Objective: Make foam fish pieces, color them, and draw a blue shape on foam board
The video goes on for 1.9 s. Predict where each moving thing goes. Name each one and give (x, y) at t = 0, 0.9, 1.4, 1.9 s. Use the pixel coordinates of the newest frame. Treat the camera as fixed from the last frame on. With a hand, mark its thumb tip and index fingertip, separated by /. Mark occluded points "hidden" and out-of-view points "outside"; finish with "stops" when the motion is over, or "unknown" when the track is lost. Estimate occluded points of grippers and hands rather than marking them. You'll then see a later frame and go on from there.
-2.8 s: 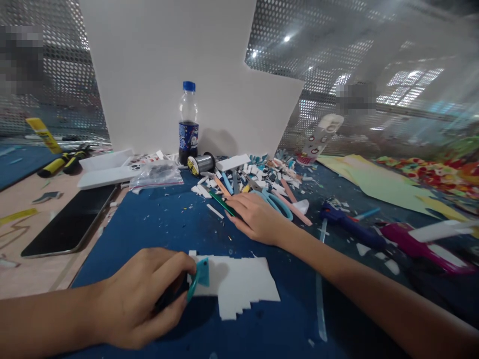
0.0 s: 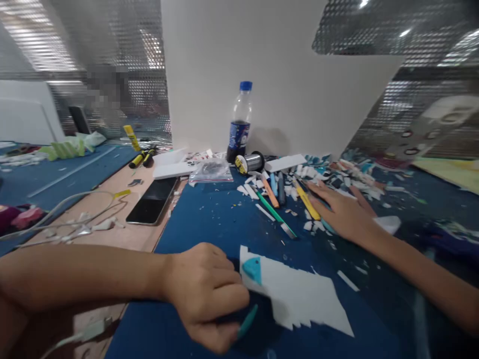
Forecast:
left hand: (243, 321)/(235, 312) (213, 193)/(208, 172) (215, 196)/(215, 186) (215, 193)/(216, 185)
right hand: (309, 196)/(305, 184) (310, 198)/(305, 185) (312, 198)/(309, 181) (275, 165)/(273, 158)

